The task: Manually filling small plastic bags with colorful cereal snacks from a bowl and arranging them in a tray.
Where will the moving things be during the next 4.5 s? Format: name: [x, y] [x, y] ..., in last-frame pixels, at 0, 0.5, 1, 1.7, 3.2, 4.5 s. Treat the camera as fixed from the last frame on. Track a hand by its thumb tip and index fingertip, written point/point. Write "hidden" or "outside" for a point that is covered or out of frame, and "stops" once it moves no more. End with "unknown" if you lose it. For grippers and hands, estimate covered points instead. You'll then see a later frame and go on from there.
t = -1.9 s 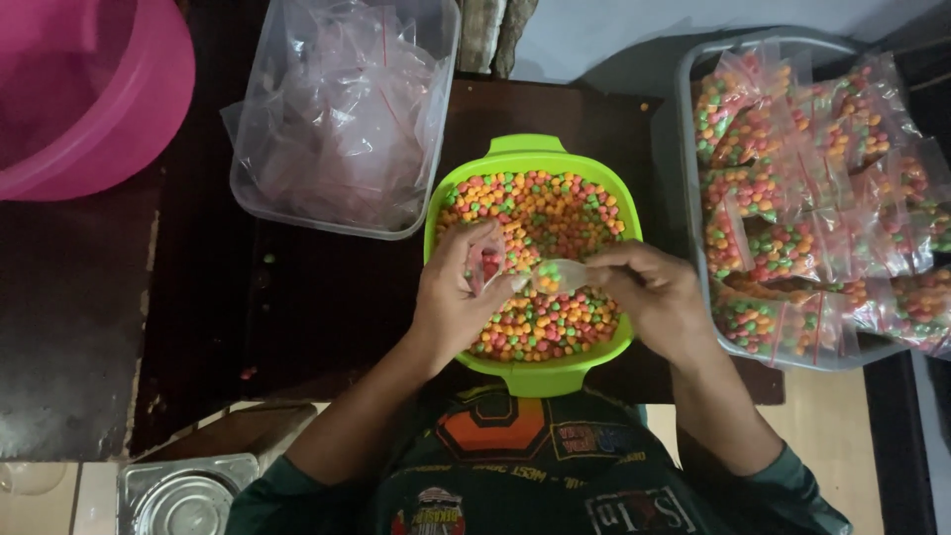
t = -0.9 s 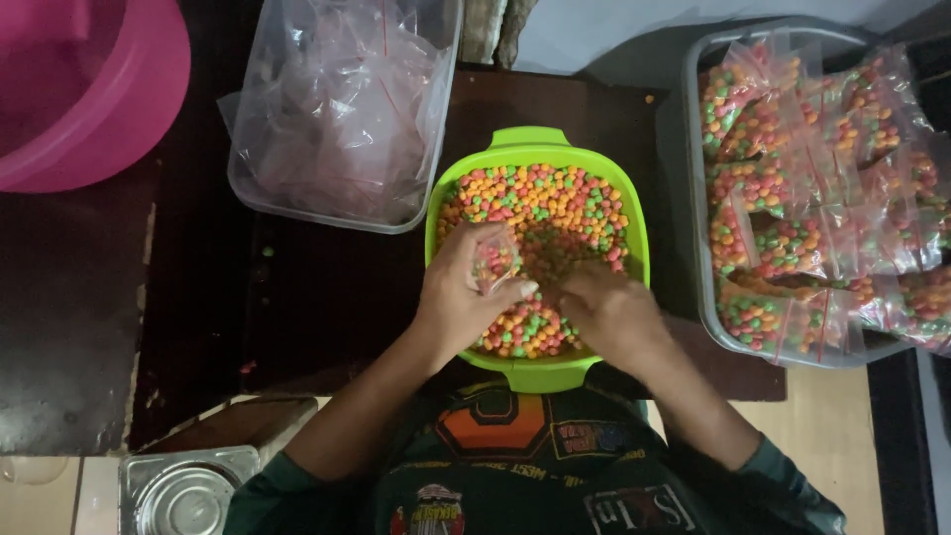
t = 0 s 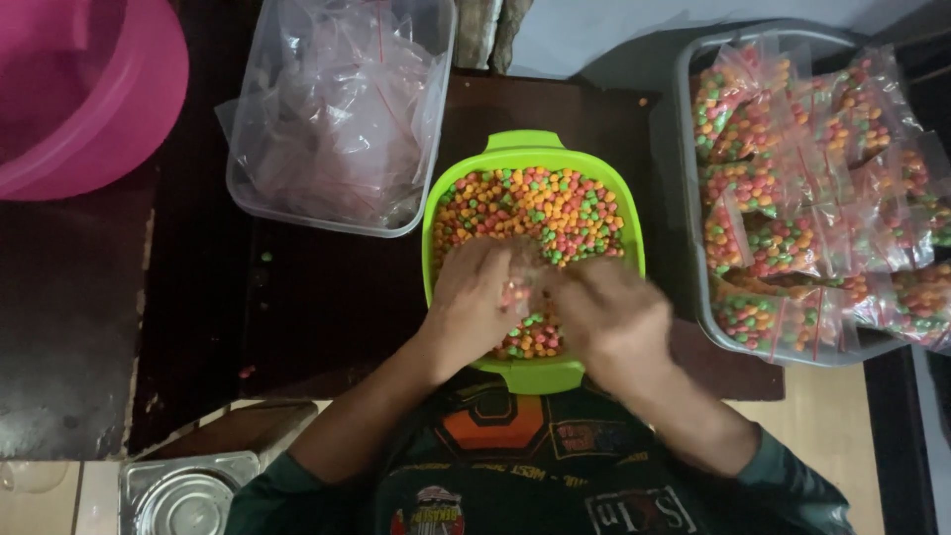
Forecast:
clear plastic spoon: [538, 276] [540, 289] [576, 275] [582, 251] [579, 268] hidden
small clear zip bag: [517, 285] [490, 260] [497, 266] [505, 274] [505, 276] [550, 294]
left hand: [525, 295]/[516, 261] [527, 278]/[494, 221] [531, 282]/[502, 222] [530, 299]/[516, 240] [531, 304]/[520, 245] [561, 297]/[548, 289]
right hand: [559, 279]/[554, 286] [556, 284]/[557, 288] [595, 271]/[587, 260] [641, 261]/[627, 263] [630, 271]/[617, 262] [554, 294]/[552, 294]

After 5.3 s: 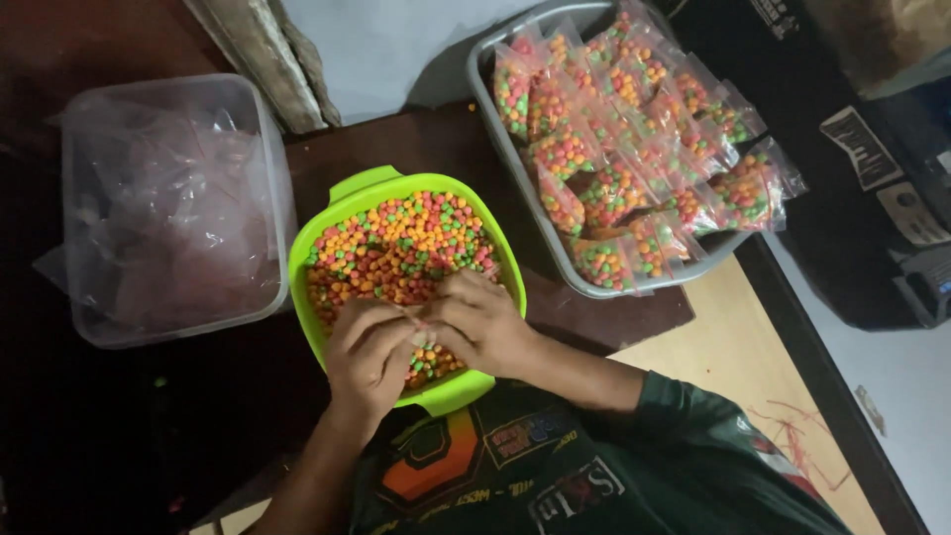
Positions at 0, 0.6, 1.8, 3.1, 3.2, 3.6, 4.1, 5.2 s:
small clear zip bag: [419, 325] [607, 194] [717, 200] hidden hidden hidden hidden hidden
small clear zip bag: hidden hidden hidden hidden hidden hidden [203, 254] [403, 287]
left hand: [423, 323]/[419, 320] [415, 314]/[398, 282] [384, 303]/[370, 280] [217, 289]/[208, 284] [204, 281]/[188, 263] [225, 267]/[219, 273] [207, 273]/[185, 250] [403, 282]/[364, 240]
right hand: [423, 330]/[424, 321] [645, 187]/[624, 208] [702, 200]/[705, 167] [444, 366]/[448, 370] [450, 366]/[454, 372] [451, 368]/[453, 369] [451, 368]/[452, 370] [419, 308]/[408, 295]

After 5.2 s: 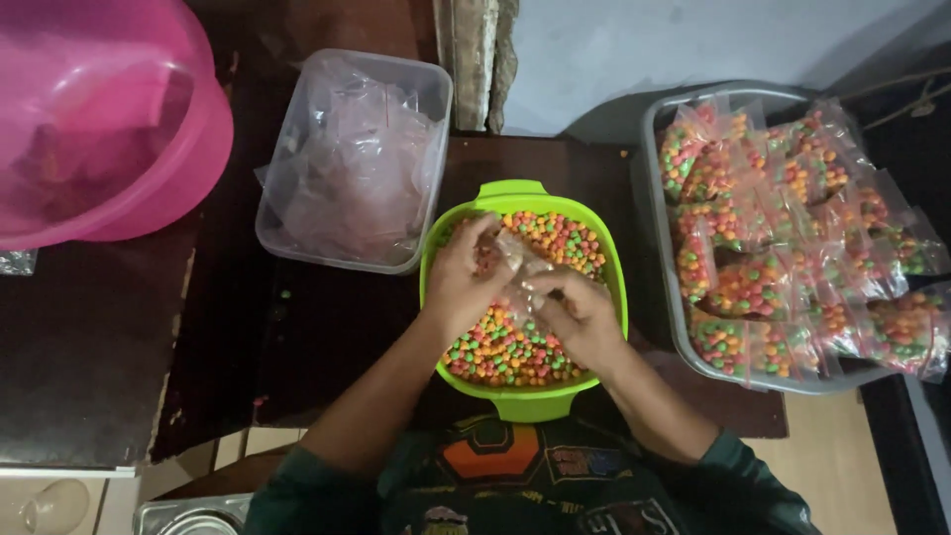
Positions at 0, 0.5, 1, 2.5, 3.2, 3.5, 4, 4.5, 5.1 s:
small clear zip bag: [517, 272] [522, 290] [523, 296] [524, 296] [526, 288] [519, 299] [519, 300] [520, 290] [497, 256]
left hand: [518, 267]/[495, 219] [516, 281]/[512, 272] [517, 276]/[504, 279] [524, 276]/[506, 293] [521, 270]/[532, 258] [517, 277]/[535, 251] [526, 298]/[536, 257] [517, 291]/[529, 247] [525, 280]/[507, 233]
right hand: [526, 296]/[522, 280] [535, 277]/[535, 268] [541, 274]/[542, 276] [539, 284]/[535, 285] [531, 292]/[528, 296] [513, 300]/[508, 290] [507, 315]/[507, 305] [522, 302]/[515, 297] [568, 278]/[554, 265]

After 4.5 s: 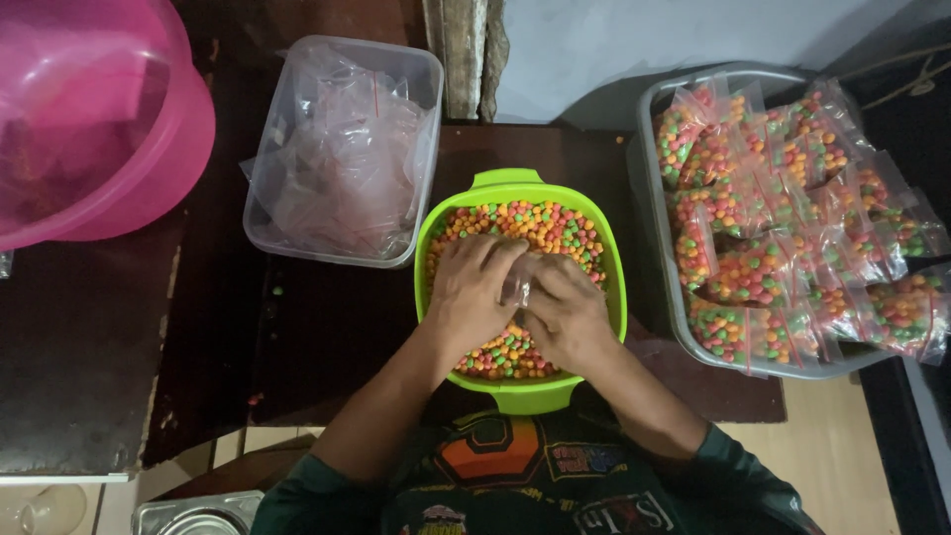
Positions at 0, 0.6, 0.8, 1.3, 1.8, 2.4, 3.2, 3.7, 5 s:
clear plastic spoon: hidden [546, 308] [546, 308] [527, 298] [536, 283] [541, 271] [546, 288] [531, 274] [546, 293]
small clear zip bag: [519, 287] [495, 252] [462, 243] [450, 244] [453, 249] [462, 250] [491, 256] [516, 277] [496, 258]
left hand: [515, 287]/[527, 243] [524, 276]/[504, 228] [501, 255]/[467, 210] [491, 249]/[449, 202] [493, 255]/[453, 205] [497, 253]/[464, 209] [516, 256]/[491, 230] [525, 287]/[523, 243] [518, 277]/[505, 239]
right hand: [521, 299]/[514, 294] [567, 274]/[553, 260] [572, 291]/[567, 292] [565, 306]/[566, 313] [562, 301]/[549, 293] [576, 292]/[560, 284] [580, 288]/[567, 282] [557, 281]/[545, 277] [568, 289]/[561, 282]

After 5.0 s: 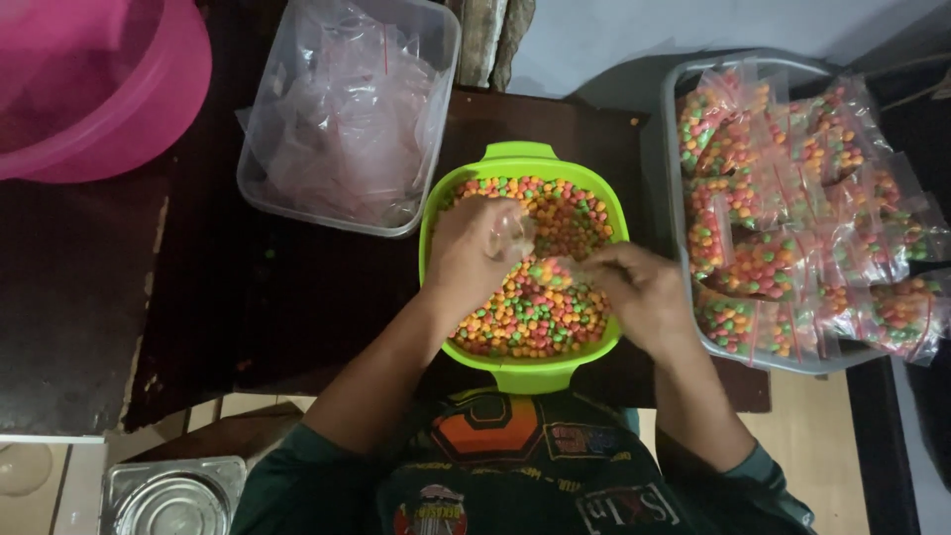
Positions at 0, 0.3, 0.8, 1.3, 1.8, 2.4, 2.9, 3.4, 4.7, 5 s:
clear plastic spoon: [560, 272] [556, 246] [573, 240] [534, 299] [559, 229] [607, 293] [598, 304] [598, 261] [533, 281] [537, 280]
small clear zip bag: [508, 233] [530, 247] [490, 220] [484, 217] [484, 217] [483, 222] stops
left hand: [528, 255]/[520, 213] [540, 271]/[533, 218] [519, 227]/[498, 179] [518, 225]/[491, 181] [516, 225]/[490, 180] [517, 224]/[492, 180] [516, 227]/[490, 181] [515, 226]/[491, 181] [518, 231]/[492, 180] [525, 233]/[499, 184]
right hand: [582, 269]/[575, 262] [579, 247]/[570, 239] [612, 249]/[595, 247] [558, 290]/[555, 294] [594, 249]/[576, 237] [642, 302]/[633, 311] [621, 305]/[617, 317] [629, 266]/[625, 257] [570, 280]/[560, 276] [575, 278]/[564, 272]

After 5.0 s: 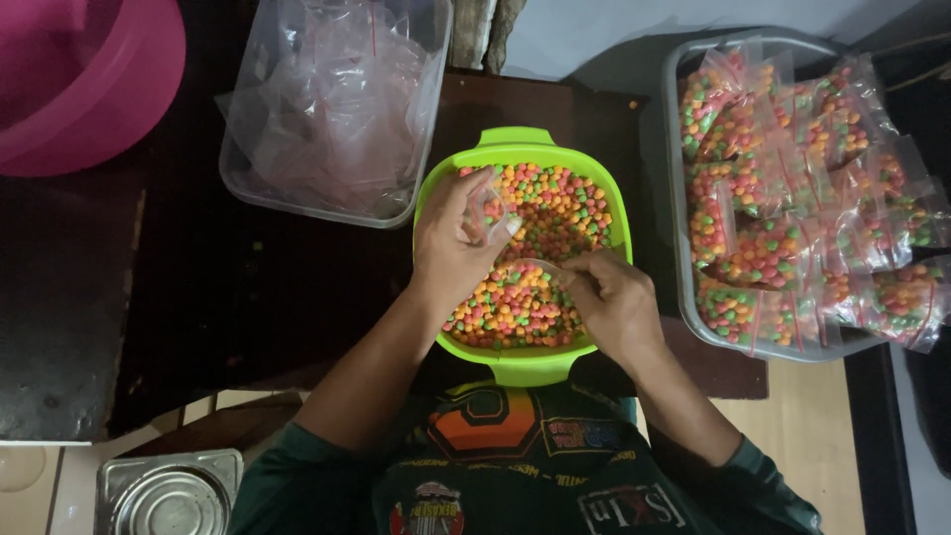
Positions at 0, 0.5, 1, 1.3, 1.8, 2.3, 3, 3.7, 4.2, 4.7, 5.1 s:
clear plastic spoon: [535, 270] [537, 264] [577, 233] [539, 280] [577, 252] [555, 235] [520, 273] [541, 233] [543, 267] [577, 252] [557, 237]
small clear zip bag: [486, 214] [490, 216] [490, 216] [489, 214] [509, 223] [526, 241] [484, 212] [479, 207] [480, 212] [506, 219] [523, 239]
left hand: [522, 223]/[495, 172] [518, 224]/[497, 175] [516, 224]/[495, 174] [516, 224]/[495, 173] [522, 242]/[517, 195] [535, 260]/[533, 208] [515, 219]/[487, 168] [503, 213]/[475, 165] [508, 214]/[480, 169] [519, 229]/[509, 180] [536, 257]/[533, 208]
right hand: [575, 268]/[563, 262] [571, 268]/[567, 259] [604, 250]/[596, 247] [558, 283]/[549, 276] [605, 254]/[594, 247] [593, 237]/[577, 231] [541, 269]/[536, 278] [578, 254]/[542, 243] [556, 276]/[556, 270] [610, 251]/[596, 243] [590, 242]/[578, 231]

